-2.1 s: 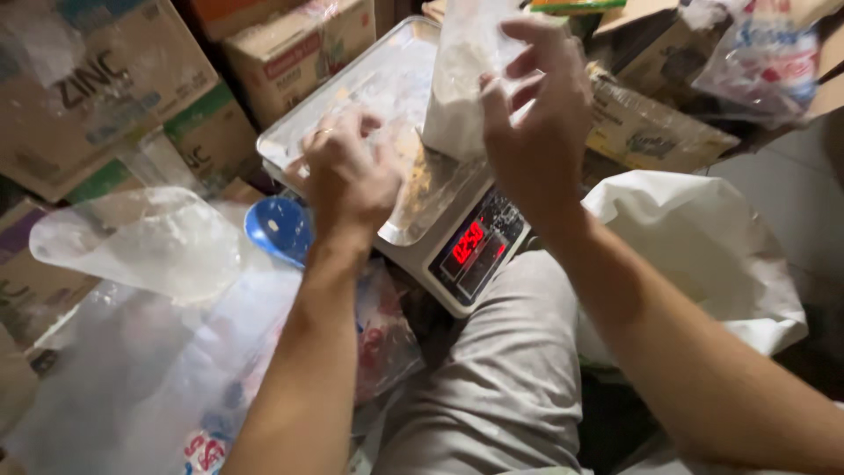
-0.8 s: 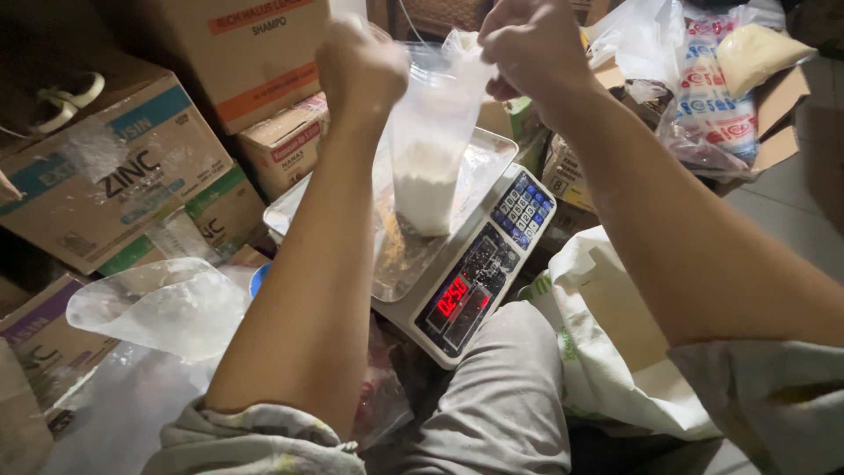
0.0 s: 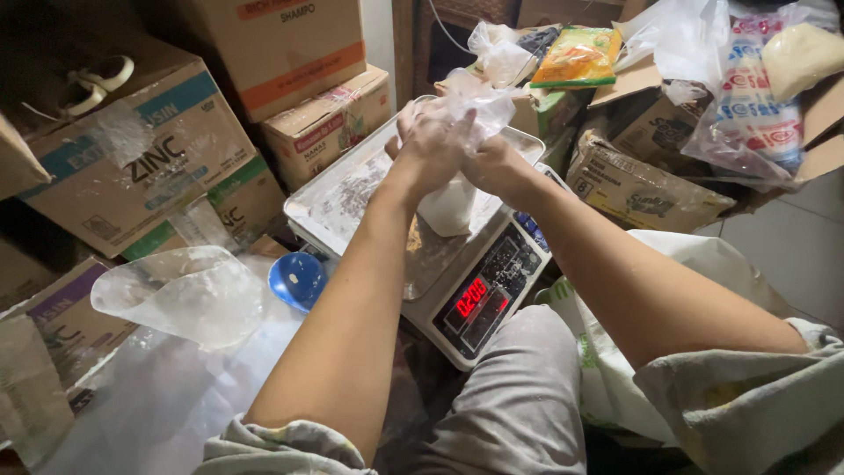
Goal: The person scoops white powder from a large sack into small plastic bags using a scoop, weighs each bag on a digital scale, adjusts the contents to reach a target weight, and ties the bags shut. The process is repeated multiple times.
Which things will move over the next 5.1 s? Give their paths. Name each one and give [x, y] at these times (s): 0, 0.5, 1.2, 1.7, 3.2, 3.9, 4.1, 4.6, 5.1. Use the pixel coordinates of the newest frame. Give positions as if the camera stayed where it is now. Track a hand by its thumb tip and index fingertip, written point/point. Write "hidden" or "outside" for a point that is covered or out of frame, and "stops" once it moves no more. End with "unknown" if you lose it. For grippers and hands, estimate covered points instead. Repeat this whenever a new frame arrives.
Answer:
small plastic bag of white powder: [450, 195] [511, 194] [616, 282] [656, 296] [620, 247] [550, 316] [546, 328] [546, 336] [531, 332]
left hand: [477, 114]/[474, 118] [510, 132]/[517, 110] [658, 217]/[660, 231] [673, 258]/[673, 261] [612, 207]/[610, 197] [570, 259]/[563, 250] [553, 266]/[542, 258] [539, 272]/[550, 259] [526, 260]/[501, 240]
right hand: [451, 151]/[441, 146] [508, 79]/[490, 86] [685, 222]/[661, 186] [697, 270]/[716, 244] [644, 223]/[644, 213] [581, 238]/[563, 248] [564, 242]/[549, 257] [543, 270]/[544, 268] [532, 269]/[533, 267]

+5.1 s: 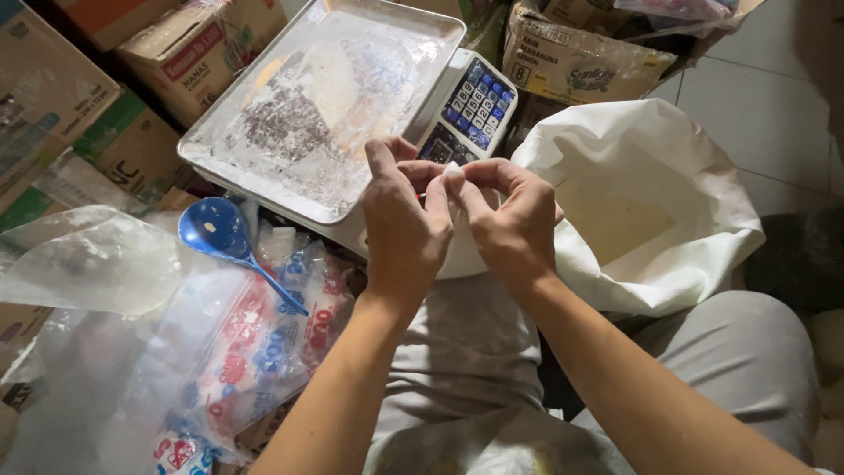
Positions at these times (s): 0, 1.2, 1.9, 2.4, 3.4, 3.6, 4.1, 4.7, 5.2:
small plastic bag of white powder: [460, 244] [485, 237] [491, 242] [498, 244] [484, 241] [480, 244] [490, 247] [495, 262] [490, 261]
left hand: [445, 167]/[413, 149] [478, 190]/[473, 176] [473, 181]/[472, 182] [471, 178]/[468, 184] [471, 194]/[481, 179] [471, 192]/[478, 185] [481, 180]/[503, 183] [493, 173]/[497, 173] [510, 134]/[516, 160]
right hand: [455, 176]/[459, 175] [496, 183]/[517, 131] [492, 201]/[492, 179] [491, 203]/[494, 197] [479, 174]/[484, 188] [479, 177]/[490, 200] [494, 164]/[489, 192] [466, 189]/[467, 186] [464, 205]/[461, 186]

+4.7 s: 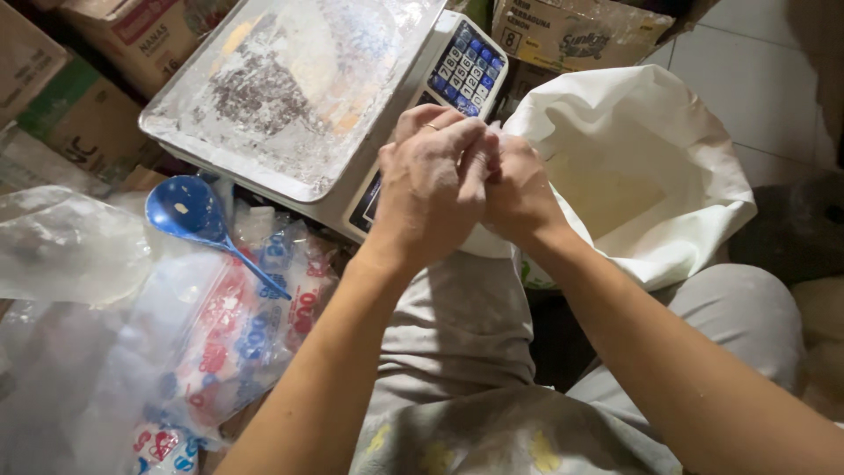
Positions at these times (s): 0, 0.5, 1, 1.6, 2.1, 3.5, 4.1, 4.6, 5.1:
small plastic bag of white powder: [484, 237] [479, 236] [542, 215] [759, 284] outside hidden hidden hidden hidden
left hand: [483, 142]/[487, 142] [502, 99]/[507, 128] [581, 58]/[585, 94] [767, 199]/[744, 235] outside [680, 187]/[697, 174] [448, 190]/[449, 164] [247, 259]/[226, 218] [242, 262]/[226, 237]
right hand: [453, 160]/[455, 156] [451, 177]/[448, 157] [572, 233]/[534, 200] [803, 291]/[752, 268] outside [811, 202]/[805, 217] [565, 144]/[567, 150] [331, 245]/[328, 228] [322, 243]/[324, 233]

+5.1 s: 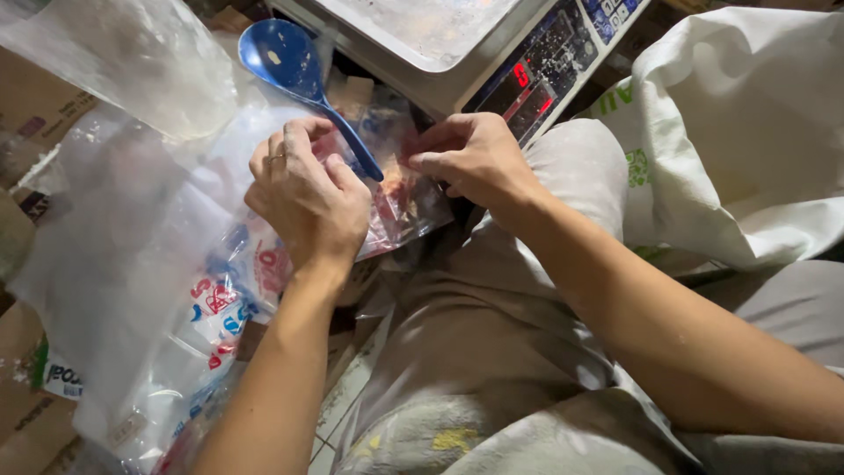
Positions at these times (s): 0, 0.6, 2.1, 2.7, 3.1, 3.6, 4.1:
empty clear plastic bag: hidden hidden [367, 189] [366, 186] [362, 186] [371, 180] [465, 155]
printed pack of plastic bags: [330, 211] [323, 212] [316, 220] [312, 219] [309, 221] [312, 216] [353, 213]
left hand: [333, 159]/[325, 126] [329, 161]/[323, 129] [313, 174]/[298, 137] [313, 170]/[298, 138] [309, 179]/[284, 143] [300, 177]/[273, 145] [347, 150]/[324, 104]
right hand: [417, 161]/[417, 151] [423, 160]/[430, 134] [353, 180]/[350, 181] [355, 181]/[345, 178] [348, 185]/[342, 180] [395, 144]/[398, 148] [585, 96]/[581, 93]

